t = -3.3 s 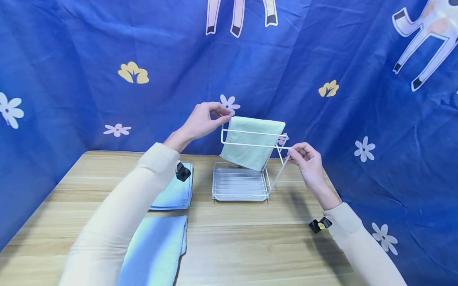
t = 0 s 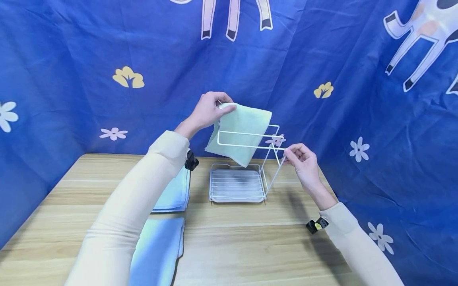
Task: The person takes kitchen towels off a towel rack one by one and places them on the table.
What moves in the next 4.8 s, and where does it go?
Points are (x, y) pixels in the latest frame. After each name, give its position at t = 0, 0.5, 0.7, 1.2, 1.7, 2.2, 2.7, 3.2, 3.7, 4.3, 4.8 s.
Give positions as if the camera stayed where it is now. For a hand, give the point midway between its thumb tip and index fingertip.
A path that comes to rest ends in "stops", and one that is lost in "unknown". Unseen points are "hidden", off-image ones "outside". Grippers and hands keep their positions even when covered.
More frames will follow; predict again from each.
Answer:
light green towel: (240, 133) (237, 125) (237, 122) (234, 114) (228, 104) (218, 99) (207, 98) (192, 100) (179, 104) (167, 137) (172, 164)
left hand: (222, 106) (217, 97) (215, 95) (207, 86) (196, 77) (181, 74) (169, 70) (156, 70) (140, 73) (140, 105) (151, 134)

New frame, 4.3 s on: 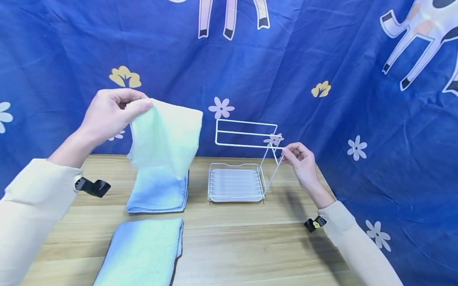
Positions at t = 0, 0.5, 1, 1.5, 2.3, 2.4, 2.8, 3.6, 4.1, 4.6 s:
light green towel: (165, 137) (170, 164) (179, 184) (202, 205) (239, 218) (244, 220) (261, 238) (253, 250) (247, 250) (242, 247)
left hand: (137, 104) (148, 133) (158, 158) (182, 181) (221, 197) (227, 200) (245, 217) (235, 221) (223, 217) (216, 215)

